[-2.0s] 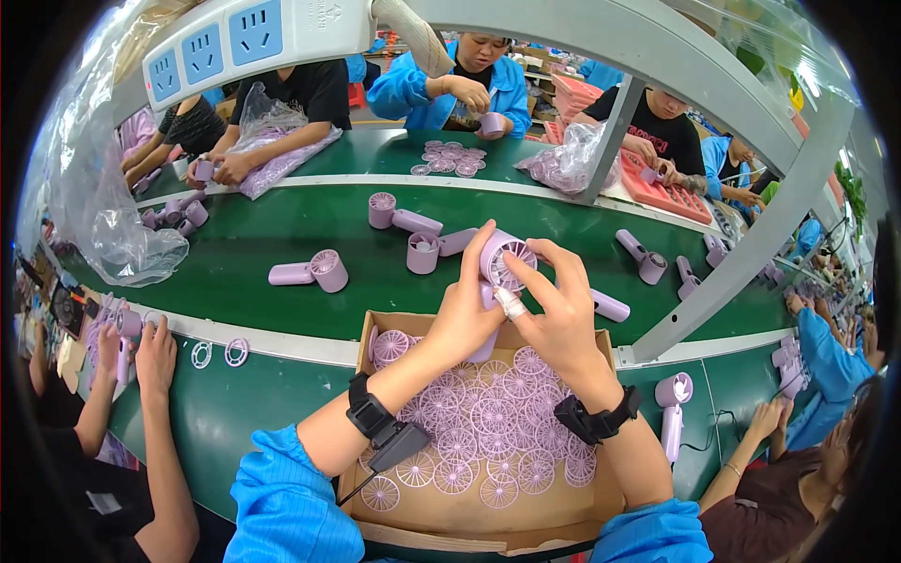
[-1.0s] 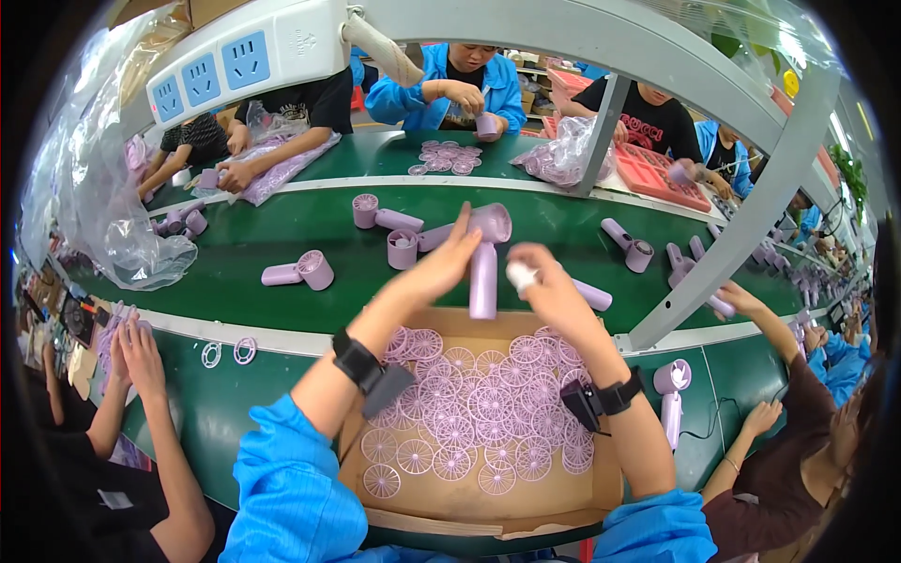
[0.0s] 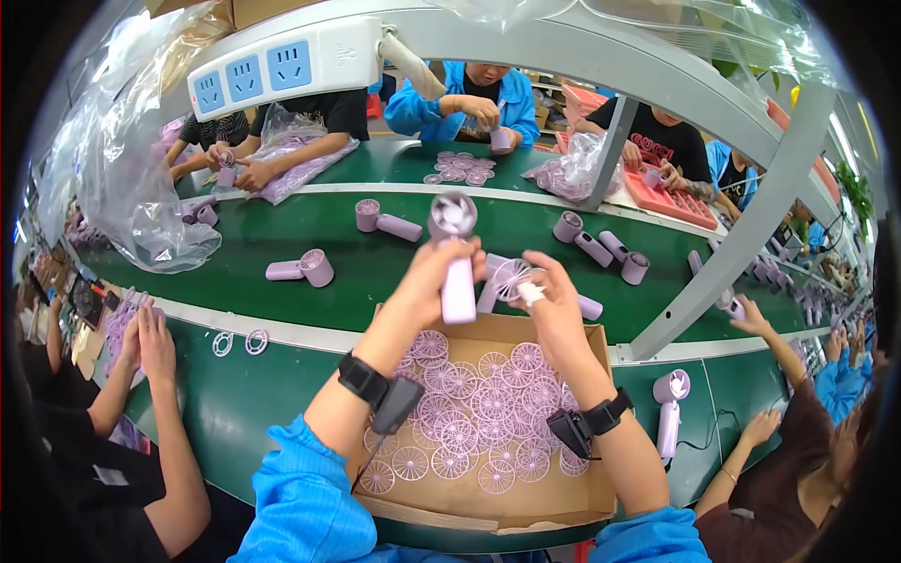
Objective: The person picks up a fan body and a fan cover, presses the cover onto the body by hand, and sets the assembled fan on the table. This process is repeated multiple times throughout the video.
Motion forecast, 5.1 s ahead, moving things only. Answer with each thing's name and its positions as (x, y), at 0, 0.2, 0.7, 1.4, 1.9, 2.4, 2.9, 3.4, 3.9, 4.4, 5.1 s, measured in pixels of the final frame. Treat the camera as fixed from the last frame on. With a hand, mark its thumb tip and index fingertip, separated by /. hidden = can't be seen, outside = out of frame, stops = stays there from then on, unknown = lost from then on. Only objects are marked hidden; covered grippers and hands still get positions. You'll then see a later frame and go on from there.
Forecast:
purple handheld fan body: (455, 253) (470, 277) (479, 267) (483, 284) (497, 299) (491, 298) (491, 296) (491, 297) (495, 296) (494, 270) (487, 272)
round purple spoked fan cover: (512, 280) (532, 269) (531, 273) (550, 263) (521, 274) (520, 271) (527, 270) (525, 280) stops
left hand: (460, 239)/(468, 233) (500, 273)/(478, 236) (514, 284)/(459, 213) (517, 286)/(476, 232) (527, 304)/(501, 233) (520, 303)/(506, 231) (525, 284)/(519, 242) (537, 305)/(524, 249) (532, 308)/(521, 248) (516, 303)/(509, 241) (518, 302)/(511, 241)
right hand: (509, 295)/(508, 272) (531, 276)/(535, 261) (524, 287)/(531, 260) (528, 286)/(540, 254) (514, 300)/(521, 266) (521, 296)/(517, 265) (544, 266)/(538, 236) (550, 269)/(536, 250) (529, 272)/(528, 252) (524, 290)/(529, 266) (525, 296)/(525, 269)

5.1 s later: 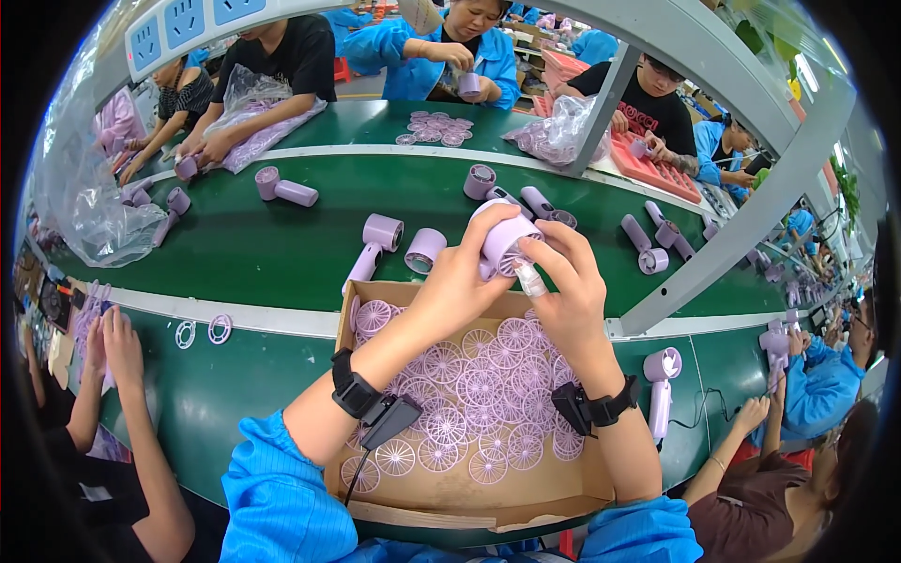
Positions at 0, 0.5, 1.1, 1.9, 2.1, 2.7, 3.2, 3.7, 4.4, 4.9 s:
purple handheld fan body: (374, 246) (374, 246) (374, 246) (374, 246) (374, 246) (374, 246) (374, 246) (374, 246) (310, 244) (288, 243)
purple handheld fan body: (501, 251) (493, 258) (488, 247) (507, 249) (501, 249) (500, 257) (501, 259) (502, 280) (313, 197) (207, 227)
purple handheld fan body: (428, 252) (428, 252) (428, 252) (428, 252) (428, 252) (428, 252) (428, 252) (428, 252) (428, 252) (336, 247)
round purple spoked fan cover: (518, 256) (509, 258) (542, 247) (537, 250) (523, 251) (522, 249) (521, 249) (526, 253) (317, 155) (203, 207)
left hand: (513, 276)/(508, 208) (506, 279)/(508, 213) (519, 259)/(460, 185) (513, 265)/(488, 197) (511, 264)/(487, 196) (515, 269)/(492, 187) (515, 271)/(498, 189) (516, 289)/(518, 209) (358, 175)/(338, 151) (300, 250)/(290, 219)
right hand: (522, 271)/(525, 241) (513, 269)/(524, 235) (527, 256)/(544, 228) (518, 276)/(534, 239) (514, 280)/(525, 246) (515, 282)/(521, 248) (521, 282)/(518, 254) (529, 270)/(527, 234) (457, 223)/(449, 209) (385, 274)/(381, 258)

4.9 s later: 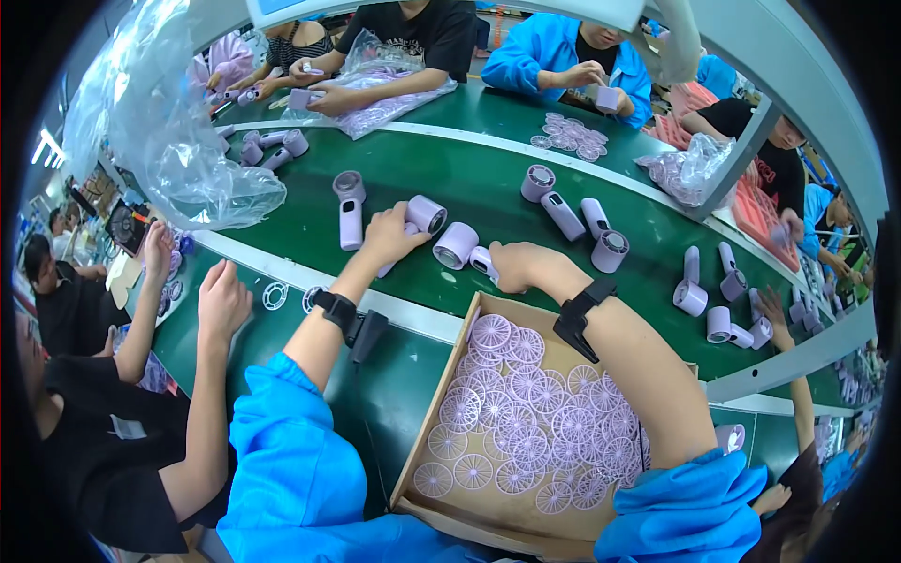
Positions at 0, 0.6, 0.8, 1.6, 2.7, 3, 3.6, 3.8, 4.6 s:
purple handheld fan body: (410, 229) (397, 230) (408, 254) stops
purple handheld fan body: (472, 255) (535, 263) (554, 231) (631, 299) (708, 364) (682, 360) (690, 368) (688, 366) (687, 377)
round purple spoked fan cover: hidden hidden hidden (616, 394) (712, 357) (704, 348) stops
left hand: (416, 234)/(410, 200) (432, 234)/(413, 204) (528, 243)/(512, 232) (603, 240)/(572, 211) (650, 321)/(605, 215) (631, 322)/(635, 244) (633, 337)/(640, 258) (632, 338)/(641, 260) (659, 322)/(672, 263)
right hand: (503, 282)/(500, 263) (585, 266)/(571, 234) (577, 272)/(576, 230) (596, 358)/(586, 327) (647, 337)/(675, 304) (647, 338)/(672, 303) (642, 342)/(663, 307) (641, 341)/(664, 307) (687, 295)/(679, 256)

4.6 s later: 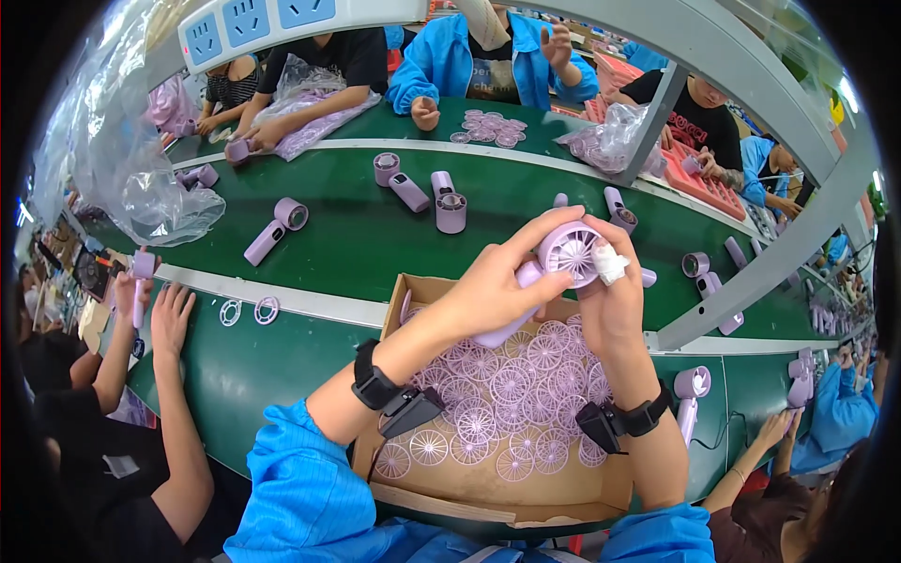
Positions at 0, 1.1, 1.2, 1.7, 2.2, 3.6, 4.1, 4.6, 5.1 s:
purple handheld fan body: (542, 277) (283, 203) stops
purple handheld fan body: (400, 182) (422, 156) (451, 176) (529, 252) (528, 264) (546, 291) (531, 289) (329, 192) (317, 203)
purple handheld fan body: (448, 204) (448, 204) (448, 204) (448, 204) (448, 204) (448, 204) (448, 204) (448, 204) (364, 183)
round purple spoked fan cover: (574, 256) (353, 190) stops
round purple spoked fan cover: hidden (508, 337) (522, 340) (578, 270) (591, 264) (569, 261) (559, 270) (324, 179) (322, 180)
left hand: (560, 265)/(567, 211) (429, 156)/(438, 157) (463, 168)/(462, 160) (546, 263)/(481, 169) (543, 259)/(496, 183) (550, 294)/(536, 214) (545, 283)/(547, 217) (343, 196)/(328, 170) (341, 162)/(329, 165)
right hand: (587, 237)/(577, 206) (517, 329)/(511, 319) (512, 321)/(504, 311) (569, 263)/(574, 237) (560, 275)/(577, 238) (555, 285)/(563, 251) (565, 263)/(566, 217) (481, 368)/(451, 340) (498, 330)/(481, 307)

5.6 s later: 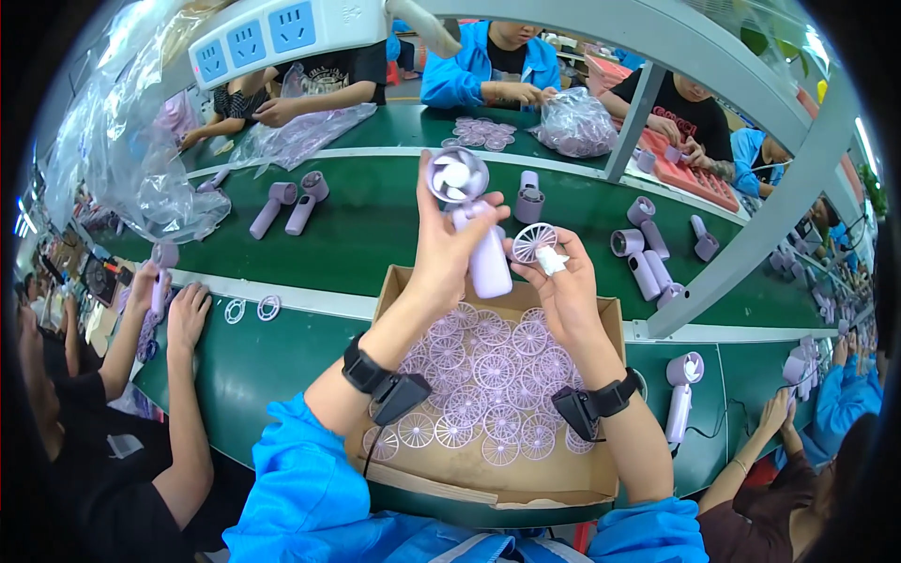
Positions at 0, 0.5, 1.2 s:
purple handheld fan body: (470, 218) (489, 235) hidden
round purple spoked fan cover: (535, 243) (540, 268) (541, 232)
left hand: (489, 202)/(459, 165) (515, 254)/(475, 159) unknown
right hand: (542, 246)/(541, 232) (560, 258)/(534, 245) (532, 264)/(541, 228)

